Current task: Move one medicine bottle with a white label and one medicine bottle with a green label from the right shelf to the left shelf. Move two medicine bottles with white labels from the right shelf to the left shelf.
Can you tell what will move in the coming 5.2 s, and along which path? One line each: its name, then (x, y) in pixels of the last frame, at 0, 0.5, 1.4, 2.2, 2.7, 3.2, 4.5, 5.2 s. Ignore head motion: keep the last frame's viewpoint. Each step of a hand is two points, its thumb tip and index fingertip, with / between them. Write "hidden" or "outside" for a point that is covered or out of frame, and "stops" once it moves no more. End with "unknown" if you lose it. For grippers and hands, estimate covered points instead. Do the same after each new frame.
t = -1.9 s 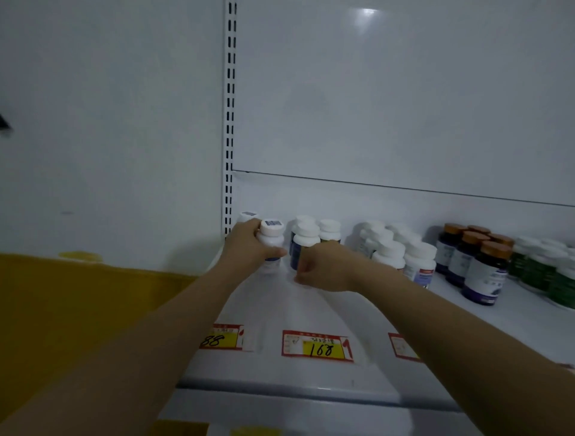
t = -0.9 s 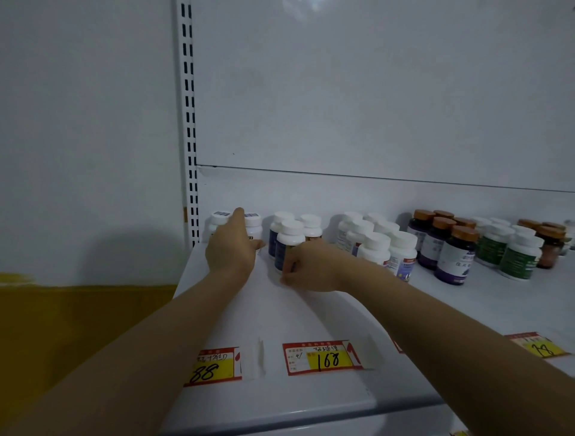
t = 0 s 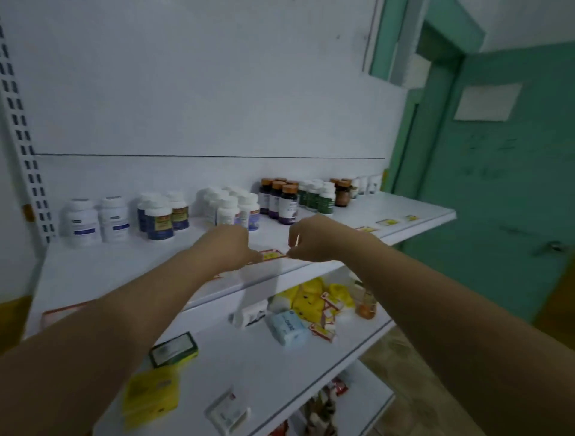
white bottle with green picture label: hidden (361, 185) (361, 185) (363, 188) (381, 177) (370, 192) stops
white bottle with green picture label: hidden (373, 186) (373, 186) (373, 187) (384, 180) (376, 182) (364, 190) (364, 190)
left hand: (263, 253)/(244, 252) (467, 255)/(444, 245) (400, 189)/(388, 186) (373, 185)/(361, 181) (399, 174)/(381, 173) (384, 186)/(371, 183) (381, 168)/(375, 159) (384, 188)/(377, 186)
right hand: (286, 248)/(293, 246) (503, 275)/(504, 274) (424, 193)/(420, 189) (378, 180)/(372, 178) (389, 170)/(382, 170) (380, 175)/(371, 170) (376, 172)/(370, 165) (380, 180)/(378, 179)

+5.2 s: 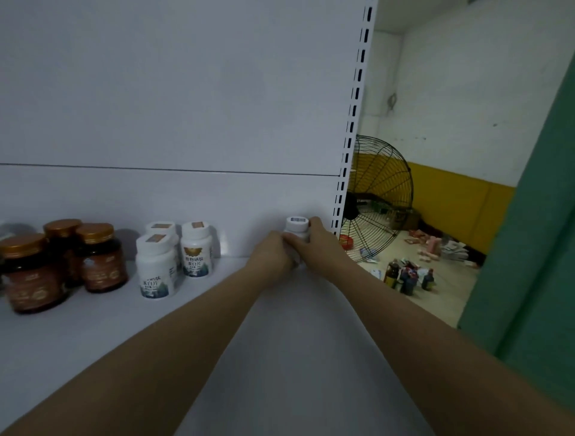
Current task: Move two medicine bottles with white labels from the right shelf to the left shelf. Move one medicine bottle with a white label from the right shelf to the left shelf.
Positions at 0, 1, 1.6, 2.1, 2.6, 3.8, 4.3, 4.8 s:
white bottle with blue-striped white label: (296, 236) outside hidden hidden hidden outside outside outside
left hand: (294, 258)/(286, 247) outside unknown
right hand: (284, 233)/(301, 229) outside unknown

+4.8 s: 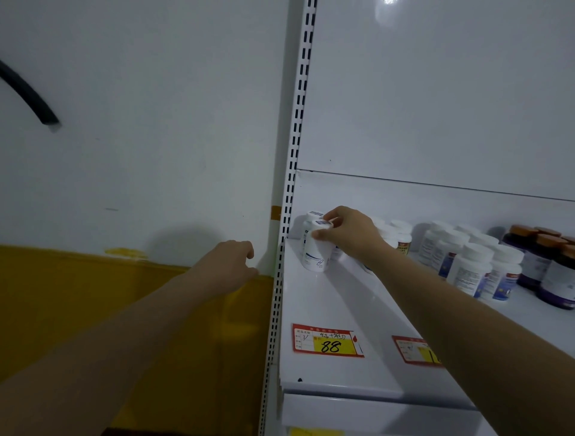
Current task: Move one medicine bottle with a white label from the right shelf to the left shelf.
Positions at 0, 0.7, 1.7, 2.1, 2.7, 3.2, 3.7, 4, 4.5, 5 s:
left hand: (259, 266)/(252, 250) (288, 245)/(296, 230) (341, 231)/(340, 225) (371, 266)/(366, 256) (379, 264)/(372, 259) (379, 264)/(370, 263) (439, 275)/(417, 265) (488, 291)/(467, 274) (492, 296)/(463, 272) (489, 296)/(462, 271)
right hand: (314, 229)/(323, 218) (357, 184)/(348, 206) (403, 251)/(405, 227) (409, 256)/(423, 218) (405, 250)/(417, 235) (399, 250)/(413, 234) (504, 217)/(496, 210) (518, 285)/(515, 270) (509, 293)/(498, 282) (504, 296)/(495, 283)

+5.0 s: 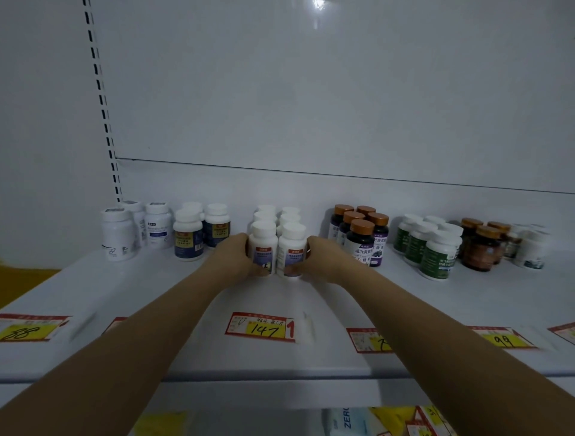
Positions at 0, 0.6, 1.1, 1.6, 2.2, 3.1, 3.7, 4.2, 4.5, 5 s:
left hand: (269, 272)/(258, 250) (259, 282)/(252, 264) (367, 275)/(341, 257) (376, 265)/(351, 251) (429, 262)/(422, 261) (443, 264)/(429, 261) (498, 276)/(484, 276) (499, 254)/(477, 259) (491, 254)/(468, 255) (495, 257)/(468, 248)
right hand: (283, 271)/(292, 260) (294, 271)/(308, 257) (388, 274)/(387, 269) (377, 266)/(372, 264) (466, 268)/(463, 271) (450, 270)/(451, 268) (519, 275)/(526, 276) (505, 253)/(493, 253) (498, 249)/(488, 250) (501, 246)/(496, 251)

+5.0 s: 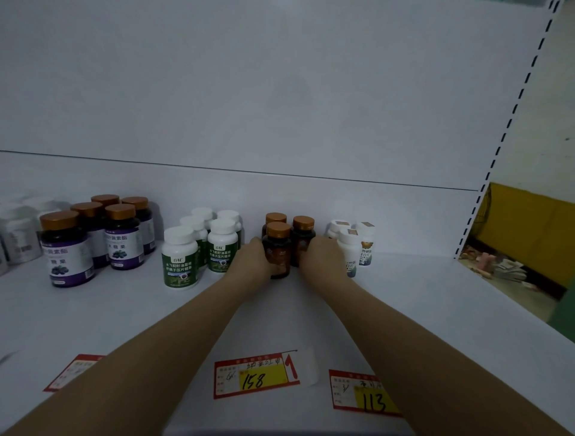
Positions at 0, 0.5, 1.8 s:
white bottle with green picture label: (349, 251) (349, 239) (340, 252)
left hand: (287, 262)/(269, 250) (287, 264)/(273, 255) (282, 274)/(265, 255)
right hand: (306, 249)/(309, 254) (331, 252)/(333, 249) (333, 271)/(350, 266)

